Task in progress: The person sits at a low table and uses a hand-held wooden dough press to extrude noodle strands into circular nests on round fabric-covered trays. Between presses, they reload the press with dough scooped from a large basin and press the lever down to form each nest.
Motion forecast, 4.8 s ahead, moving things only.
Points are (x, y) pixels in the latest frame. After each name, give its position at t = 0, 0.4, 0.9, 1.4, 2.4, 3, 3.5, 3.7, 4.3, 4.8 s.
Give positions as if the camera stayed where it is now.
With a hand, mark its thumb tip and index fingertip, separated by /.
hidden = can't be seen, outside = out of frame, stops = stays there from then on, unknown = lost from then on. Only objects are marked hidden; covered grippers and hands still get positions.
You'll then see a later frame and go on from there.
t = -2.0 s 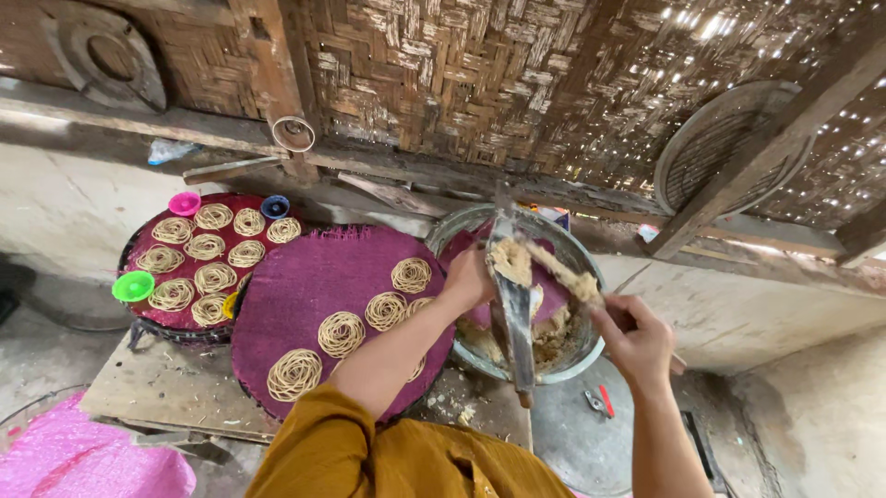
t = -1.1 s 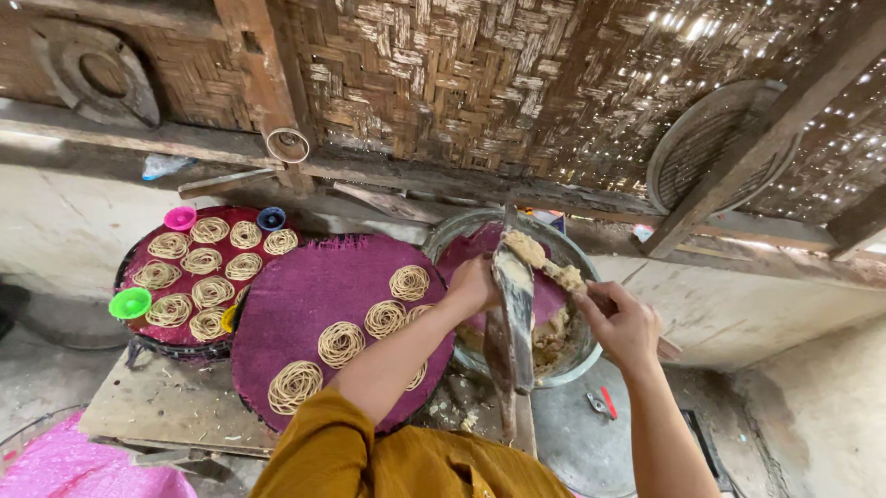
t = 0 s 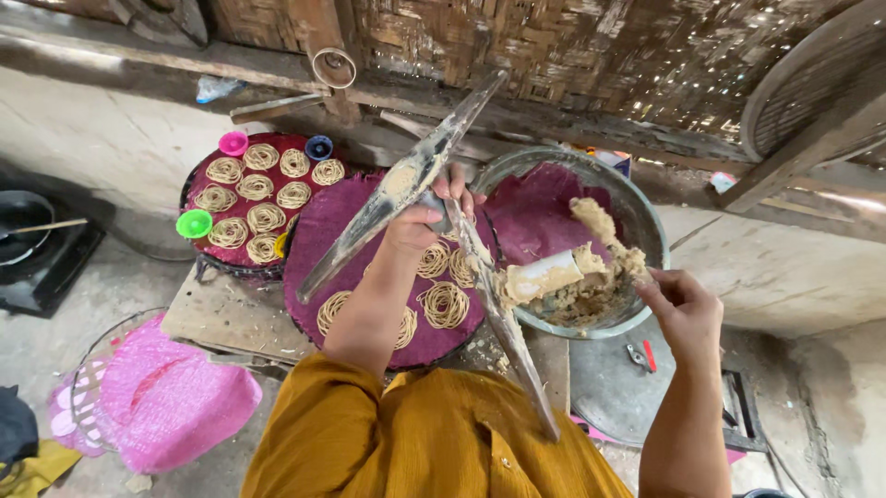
wooden press base with metal nozzle: (403, 184) (399, 174) (426, 256) (423, 262) (292, 370) (333, 384) (312, 394) (327, 390) (444, 266) (475, 292)
wooden press plunger with white piston: (501, 304) (515, 295) (558, 234) (458, 225) (169, 397) (212, 392) (180, 410) (204, 398) (491, 239) (515, 262)
dough-covered wooden spatula: (631, 263) (598, 324) stops
round purple fabric-covered tray: (388, 270) (388, 270) (388, 270) (388, 270) (399, 262) (370, 257) (384, 258) (392, 259) (371, 266) (371, 266)
left hand: (435, 217)/(440, 194) (438, 219)/(440, 195) (433, 284)/(438, 242) (423, 278)/(415, 258) (212, 397)/(194, 343) (249, 384)/(236, 323) (226, 404)/(209, 339) (241, 390)/(230, 327) (438, 292)/(439, 239) (395, 169)/(435, 145)
right hand: (644, 286)/(652, 277) (595, 291)/(515, 281) (558, 282)/(555, 210) (464, 325)/(479, 242) (504, 243)/(501, 252) (528, 248)/(525, 257) (506, 262)/(503, 268) (500, 316)/(494, 321) (540, 328)/(488, 299) (594, 319)/(531, 327)

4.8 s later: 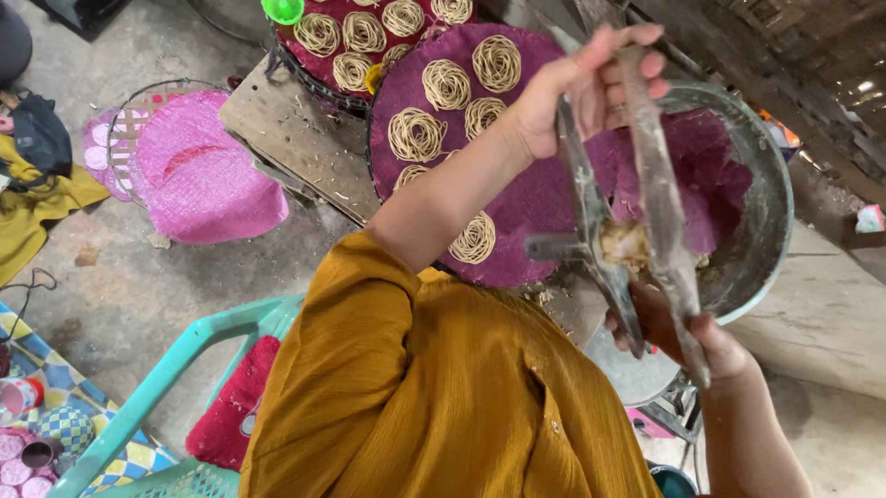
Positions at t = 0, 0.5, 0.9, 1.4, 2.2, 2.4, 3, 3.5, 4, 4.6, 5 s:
wooden press base with metal nozzle: (595, 238) (599, 231) (589, 226) (564, 244) (555, 179) (576, 178) (535, 171) (584, 190) (593, 200) (609, 184) (590, 217)
wooden press plunger with white piston: (664, 228) (653, 236) (648, 248) (618, 262) (595, 170) (619, 164) (577, 162) (622, 185) (631, 189) (647, 173) (619, 208)
left hand: (602, 46)/(661, 33) (547, 28)/(584, 79) (548, 22)/(579, 86) (535, 66)/(568, 119) outside outside outside outside outside outside (541, 10)/(600, 34)
right hand: (714, 326)/(615, 290) (679, 333)/(640, 301) (672, 353)/(650, 314) (642, 358)/(621, 333) (641, 232)/(607, 252) (655, 236)/(632, 251) (620, 247)/(611, 249) (664, 268)/(640, 263) (667, 253)/(648, 268) (683, 254)/(678, 250) (653, 274)/(651, 263)

